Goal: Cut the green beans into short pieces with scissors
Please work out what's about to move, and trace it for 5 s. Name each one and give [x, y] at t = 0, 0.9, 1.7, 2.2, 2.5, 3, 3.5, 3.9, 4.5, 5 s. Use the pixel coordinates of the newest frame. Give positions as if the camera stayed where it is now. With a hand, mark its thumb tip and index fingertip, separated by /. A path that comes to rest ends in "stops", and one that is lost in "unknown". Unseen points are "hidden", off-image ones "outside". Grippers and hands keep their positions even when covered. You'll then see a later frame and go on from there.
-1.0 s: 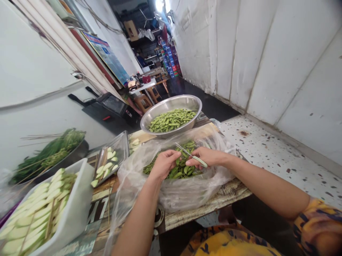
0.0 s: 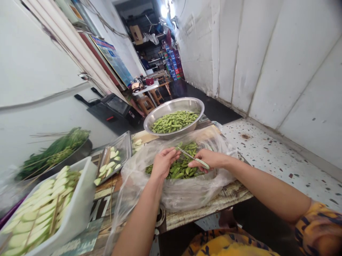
scissors with pale green handles: [195, 159] [195, 156] [194, 161] [195, 155] [194, 157] [194, 161] [195, 152] [195, 151] [195, 155] [194, 156]
left hand: [178, 150]/[175, 149] [173, 154]/[171, 151] [182, 157]/[178, 160] [178, 152]/[176, 155] [179, 150]/[177, 155] [185, 151]/[179, 155] [179, 152]/[175, 152] [192, 170]/[187, 171] [181, 153]/[178, 156] [183, 153]/[181, 156]
right hand: [187, 167]/[200, 169] [187, 162]/[200, 165] [187, 170]/[196, 172] [186, 161]/[196, 165] [185, 164]/[195, 168] [186, 166]/[197, 171] [186, 159]/[197, 162] [186, 155]/[198, 161] [187, 162]/[198, 165] [187, 164]/[198, 166]

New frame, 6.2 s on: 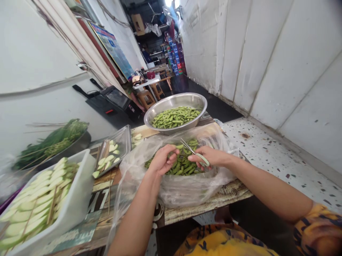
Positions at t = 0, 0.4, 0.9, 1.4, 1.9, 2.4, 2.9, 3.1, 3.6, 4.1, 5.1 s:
handful of green bean pods: [176, 149] [176, 149] [179, 149] [166, 156] [171, 154] [175, 152] [179, 150] [179, 151] [181, 152] [178, 151] [179, 151]
left hand: [177, 147]/[175, 150] [176, 145]/[175, 150] [180, 146]/[177, 149] [168, 148]/[169, 147] [185, 160]/[187, 161] [183, 156]/[183, 155] [180, 150]/[182, 153] [184, 150]/[181, 154] [187, 153]/[183, 155] [181, 147]/[180, 149] [179, 160]/[174, 163]

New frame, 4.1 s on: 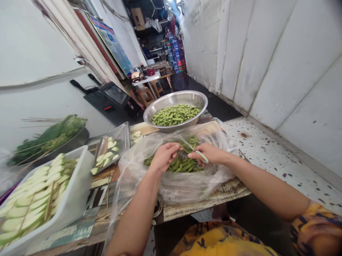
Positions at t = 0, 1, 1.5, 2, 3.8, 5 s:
left hand: [181, 145]/[180, 147] [178, 158]/[173, 161] [180, 152]/[178, 154] [185, 152]/[181, 157] unknown
right hand: [186, 158]/[197, 161] [188, 151]/[198, 156] [187, 160]/[198, 163] [188, 163]/[201, 164] [187, 153]/[200, 157] [187, 165]/[195, 166]

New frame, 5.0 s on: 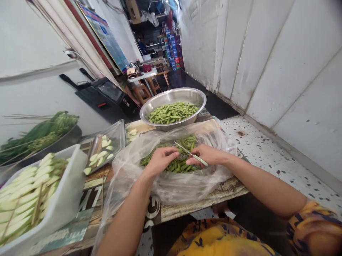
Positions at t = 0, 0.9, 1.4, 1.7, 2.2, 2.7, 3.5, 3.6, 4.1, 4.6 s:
scissors with pale green handles: [192, 155] [193, 153] [192, 150] [193, 148] [194, 149] [193, 152] [195, 147] [195, 147] [195, 146] [194, 151]
handful of green bean pods: [177, 151] [176, 148] [171, 146] [173, 146] [173, 147] [173, 148] [171, 150] [171, 150] [174, 147] [176, 145]
left hand: [181, 154]/[182, 153] [176, 149]/[172, 148] [171, 147]/[169, 145] [176, 146]/[175, 146] [179, 149]/[181, 146] [176, 142]/[176, 146] [172, 142]/[173, 145] [171, 141]/[171, 146] [179, 147]/[181, 146] [179, 148]/[178, 146]
right hand: [186, 164]/[194, 165] [184, 159]/[196, 164] [185, 158]/[198, 160] [185, 154]/[198, 158] [185, 155]/[197, 158] [187, 161]/[198, 162] [186, 155]/[198, 157] [186, 153]/[199, 156] [187, 151]/[198, 155] [187, 158]/[198, 161]

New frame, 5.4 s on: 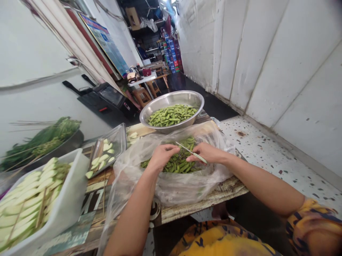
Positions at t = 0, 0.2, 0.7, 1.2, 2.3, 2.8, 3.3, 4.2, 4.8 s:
scissors with pale green handles: [192, 154] [192, 150] [192, 150] [193, 149] [192, 154] [192, 152] [192, 150] [196, 143] [198, 138]
handful of green bean pods: [176, 148] [175, 147] [177, 145] [167, 152] [177, 150] [173, 147] [173, 142] [131, 84] hidden
left hand: [181, 149]/[180, 149] [180, 147]/[177, 147] [180, 145]/[177, 145] [176, 145]/[170, 154] [183, 151]/[179, 153] [175, 142]/[173, 147] [174, 139]/[168, 145] [138, 79]/[135, 76] [178, 200]/[181, 177]
right hand: [186, 161]/[198, 162] [185, 158]/[196, 160] [184, 156]/[195, 160] [185, 155]/[197, 158] [185, 161]/[200, 163] [183, 157]/[194, 161] [183, 156]/[195, 161] [185, 146]/[196, 152] [189, 137]/[196, 145]

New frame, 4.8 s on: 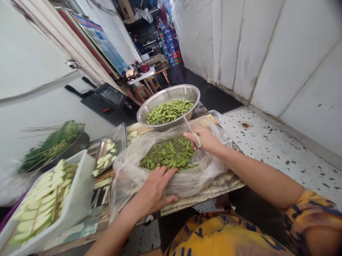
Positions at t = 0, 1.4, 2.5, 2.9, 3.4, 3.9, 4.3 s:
scissors with pale green handles: [193, 134] [191, 137] [186, 153] [187, 152] [190, 140] [188, 147] [188, 150]
left hand: [176, 194]/[178, 172] [179, 146]/[180, 144] [171, 141]/[170, 138] [176, 144]/[175, 144] [174, 144]/[172, 143] [172, 140]/[172, 140] [177, 144]/[176, 145]
right hand: [183, 134]/[191, 141] [182, 141]/[192, 145] [177, 160]/[192, 163] [178, 158]/[190, 161] [180, 147]/[190, 151] [179, 154]/[192, 155] [181, 159]/[190, 158]

